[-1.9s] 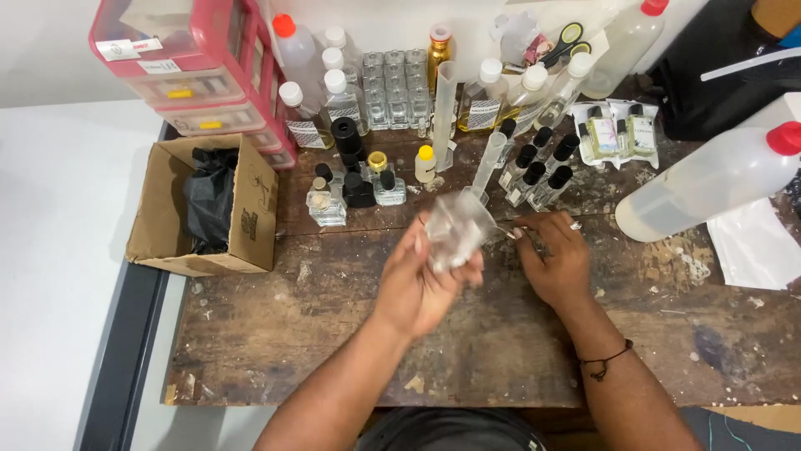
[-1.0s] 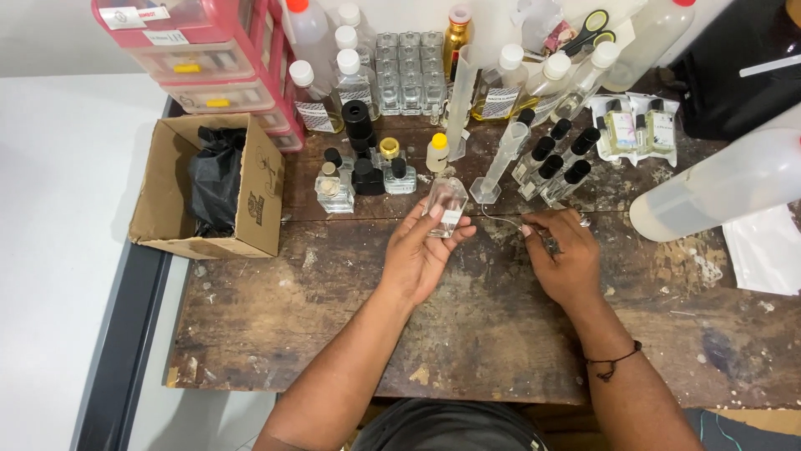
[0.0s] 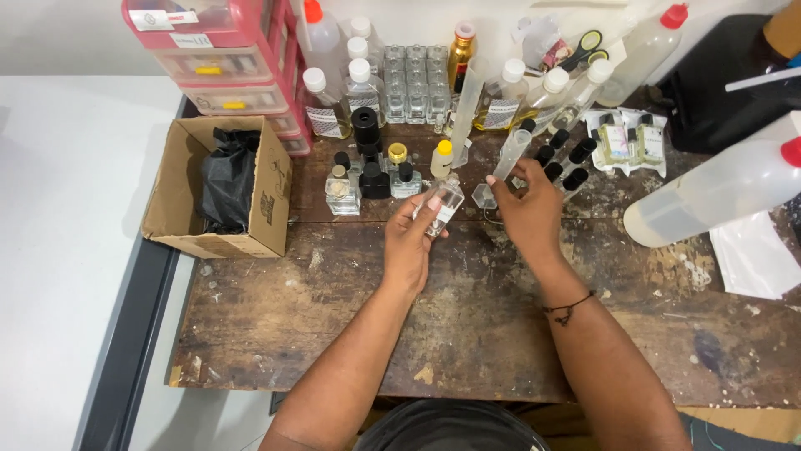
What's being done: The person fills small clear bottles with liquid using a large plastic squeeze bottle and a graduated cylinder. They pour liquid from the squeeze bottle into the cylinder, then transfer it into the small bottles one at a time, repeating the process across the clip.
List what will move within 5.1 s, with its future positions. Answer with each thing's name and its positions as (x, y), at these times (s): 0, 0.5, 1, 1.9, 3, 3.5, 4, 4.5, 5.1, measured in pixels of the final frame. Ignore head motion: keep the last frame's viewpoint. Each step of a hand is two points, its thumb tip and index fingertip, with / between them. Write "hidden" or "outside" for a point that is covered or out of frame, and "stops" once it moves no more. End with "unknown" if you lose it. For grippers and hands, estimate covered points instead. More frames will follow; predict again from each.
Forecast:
small clear square glass bottle: (442, 207) (457, 211) (476, 225) (481, 231) stops
short plastic graduated cylinder: (504, 167) (545, 190) (548, 218) (567, 217) (573, 215) stops
left hand: (437, 201)/(437, 192) (459, 219)/(446, 192) (476, 242)/(464, 210) (479, 243)/(473, 212) stops
right hand: (499, 177)/(511, 163) (544, 196)/(550, 174) (556, 227)/(559, 205) (589, 219)/(582, 201) (606, 214)/(586, 199) (610, 212)/(586, 197) (612, 210)/(585, 198) (616, 208)/(587, 196) (611, 199)/(586, 189)

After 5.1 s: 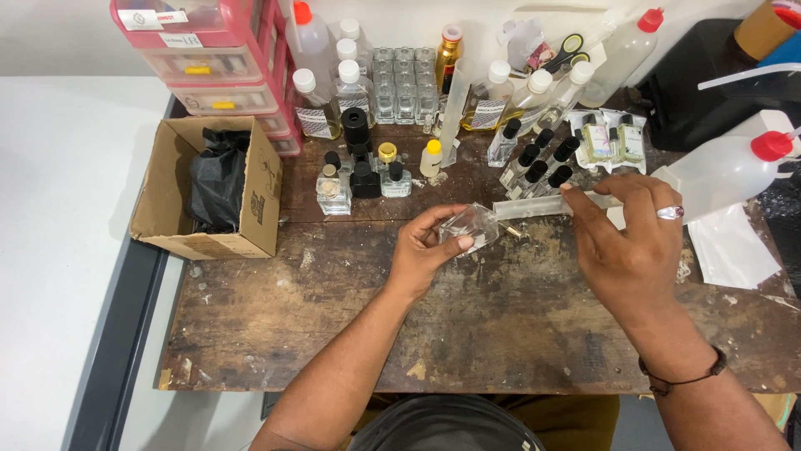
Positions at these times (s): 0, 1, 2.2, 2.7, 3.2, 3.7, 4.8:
small clear square glass bottle: (469, 229) (454, 221) (458, 208) stops
short plastic graduated cylinder: (557, 205) (503, 214) (509, 223) (506, 230) (489, 235) (491, 233) (486, 223)
large squeeze bottle with red cap and curved spout: (703, 180) (703, 180) (703, 180) (703, 180) (703, 180) (702, 186) (607, 253)
left hand: (470, 241)/(463, 209) (437, 209)/(461, 209) (459, 227)/(450, 194) (486, 237)/(474, 209) (490, 248)/(485, 225) (487, 253)/(485, 219) (482, 240)/(483, 207)
right hand: (592, 193)/(568, 184) (495, 230)/(503, 208) (501, 240)/(513, 220) (500, 243)/(513, 224) (661, 212)/(739, 218) (648, 179)/(779, 183) (564, 267)/(670, 219)

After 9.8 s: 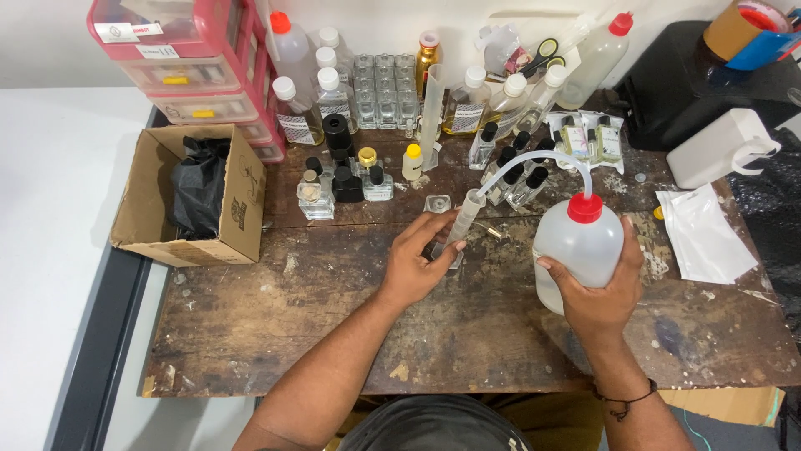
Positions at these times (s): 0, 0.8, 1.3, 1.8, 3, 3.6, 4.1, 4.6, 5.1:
short plastic graduated cylinder: (462, 225) (463, 226) (469, 231) (468, 229) (492, 240) (497, 236) (479, 230) (489, 216) (495, 209)
large squeeze bottle with red cap and curved spout: (577, 253) (588, 250) (648, 194) (653, 184) stops
left hand: (460, 240)/(458, 210) (459, 241)/(459, 212) (463, 248)/(465, 214) (456, 240)/(467, 210) (473, 254)/(462, 198) (471, 256)/(457, 198) (461, 245)/(439, 188) (462, 243)/(445, 188) (446, 233)/(429, 195)
right hand: (542, 259)/(633, 219) (551, 255)/(649, 228) (617, 188)/(711, 183) (634, 202)/(737, 182) (482, 230)/(500, 182) (475, 210)/(471, 194) (462, 249)/(470, 217) (484, 229)/(487, 209) (486, 220)/(496, 204)

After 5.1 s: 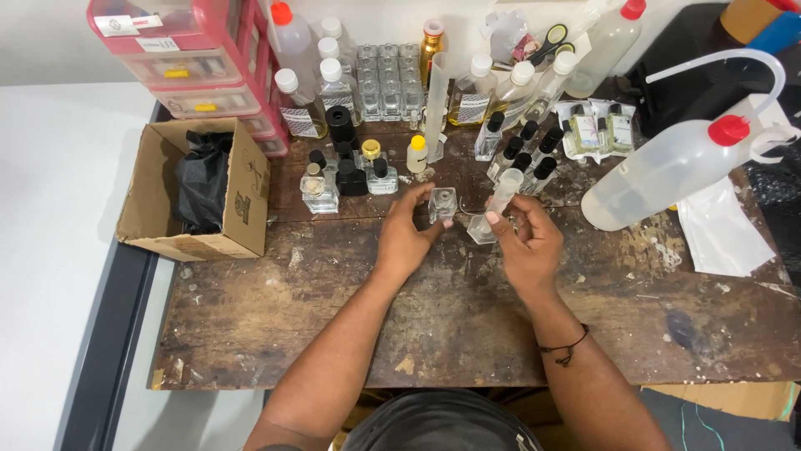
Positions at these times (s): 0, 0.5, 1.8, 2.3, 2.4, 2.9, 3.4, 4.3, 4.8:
small clear square glass bottle: (442, 205) (442, 207) (465, 230) (444, 213) (444, 213) (442, 213) (441, 212) (445, 185) (426, 150)
short plastic graduated cylinder: (498, 203) (511, 206) (520, 206) (512, 212) (512, 213) (504, 210) (500, 209) (525, 174) (515, 124)
left hand: (448, 227)/(431, 188) (444, 213)/(432, 184) (466, 245)/(461, 206) (451, 227)/(436, 189) (455, 228)/(439, 189) (454, 229)/(438, 190) (454, 229)/(438, 190) (449, 198)/(439, 155) (430, 165)/(418, 129)
right hand: (489, 214)/(498, 197) (503, 216)/(517, 195) (512, 215)/(528, 196) (505, 214)/(515, 197) (506, 215)/(516, 198) (508, 214)/(511, 198) (503, 215)/(504, 198) (522, 182)/(533, 161) (516, 145)/(533, 102)

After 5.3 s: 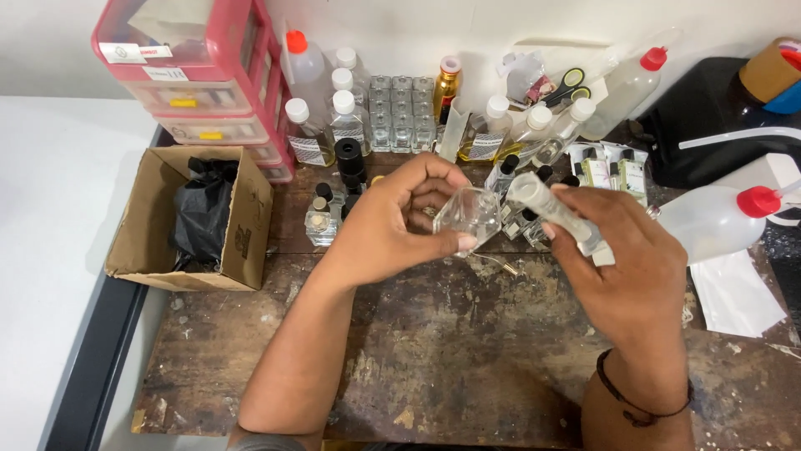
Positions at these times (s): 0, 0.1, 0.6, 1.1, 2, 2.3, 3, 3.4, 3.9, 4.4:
small clear square glass bottle: (468, 219) (469, 222) (480, 235) (479, 236) (473, 242) stops
short plastic graduated cylinder: (557, 213) (554, 221) (569, 228) (568, 231) (554, 233) stops
left hand: (471, 243)/(465, 195) (472, 248)/(466, 199) (481, 263)/(478, 210) (480, 260)/(477, 212) (473, 270)/(473, 221) (475, 268)/(474, 220) (474, 274)/(475, 223) stops
right hand: (550, 222)/(560, 194) (550, 231)/(554, 200) (568, 236)/(571, 204) (574, 245)/(569, 209) (567, 247)/(558, 216) (567, 246)/(556, 216) (571, 245)/(556, 216) stops

